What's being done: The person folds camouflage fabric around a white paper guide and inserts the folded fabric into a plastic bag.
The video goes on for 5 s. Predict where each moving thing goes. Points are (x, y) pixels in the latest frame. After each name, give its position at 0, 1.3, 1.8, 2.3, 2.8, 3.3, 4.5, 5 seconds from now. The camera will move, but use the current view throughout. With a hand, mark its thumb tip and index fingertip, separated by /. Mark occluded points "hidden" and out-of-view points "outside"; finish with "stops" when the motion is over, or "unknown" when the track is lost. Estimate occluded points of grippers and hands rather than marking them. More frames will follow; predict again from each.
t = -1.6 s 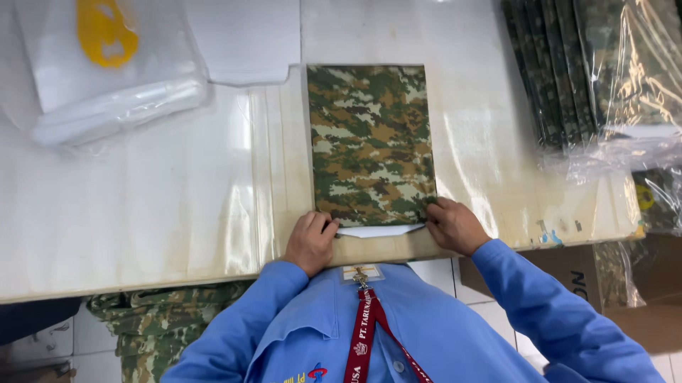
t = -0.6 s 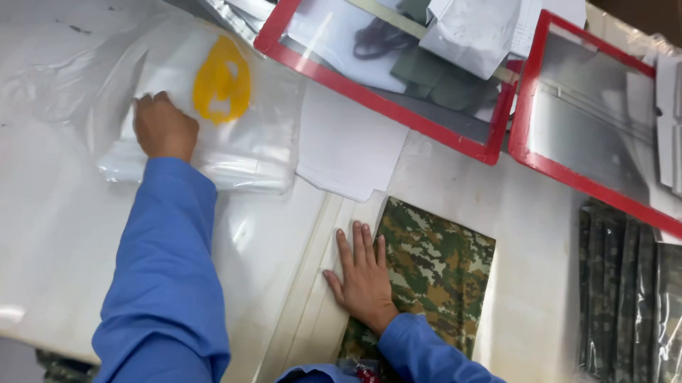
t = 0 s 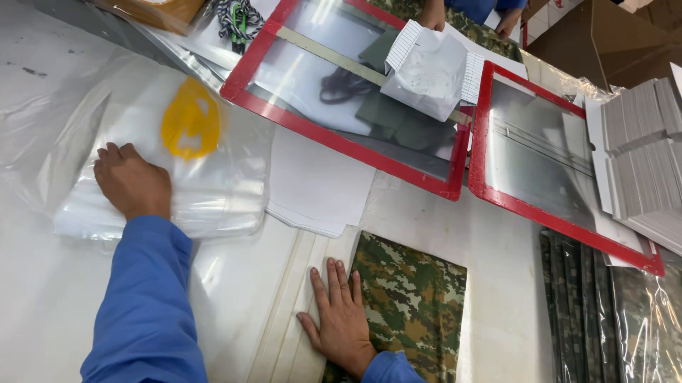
clear plastic bag with yellow emblem: (176, 149) outside outside outside outside outside outside outside
left hand: (137, 171)/(132, 160) outside outside outside outside outside outside outside
right hand: (297, 313)/(312, 269) (431, 379)/(383, 361) outside (455, 374)/(448, 372) outside outside outside/(444, 346) outside

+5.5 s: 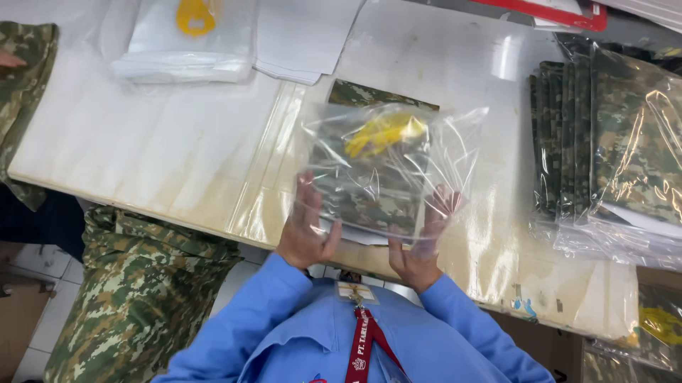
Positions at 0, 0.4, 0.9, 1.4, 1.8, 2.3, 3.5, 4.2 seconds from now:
folded camouflage fabric with white paper guide: (376, 162) (376, 162) (376, 162) (376, 162) (376, 162) (376, 162) (376, 162) (373, 175)
clear plastic bag with yellow emblem: (386, 160) (360, 142) (350, 160) (367, 47) (313, 17) (313, 45) (349, 51) (353, 64)
left hand: (338, 217)/(320, 188) (330, 237)/(328, 202) (324, 256)/(326, 213) (338, 160)/(328, 126) (341, 100)/(314, 52) (349, 163)/(350, 124) (337, 133)/(339, 120) (411, 97)/(408, 101)
right hand: (390, 228)/(435, 202) (351, 240)/(365, 204) (353, 256)/(389, 218) (372, 139)/(404, 106) (354, 83)/(382, 59) (367, 115)/(393, 94) (393, 127)/(407, 112) (423, 122)/(424, 113)

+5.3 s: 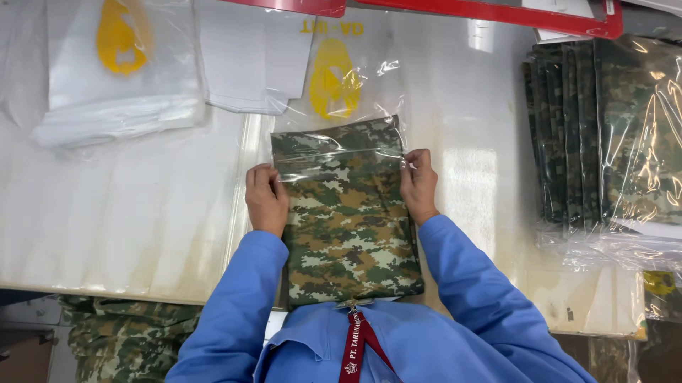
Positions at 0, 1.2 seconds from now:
folded camouflage fabric with white paper guide: (346, 213) (354, 232)
clear plastic bag with yellow emblem: (336, 90) (353, 238)
left hand: (276, 178)/(276, 176) (281, 324)/(280, 328)
right hand: (410, 163)/(411, 159) (439, 335)/(426, 334)

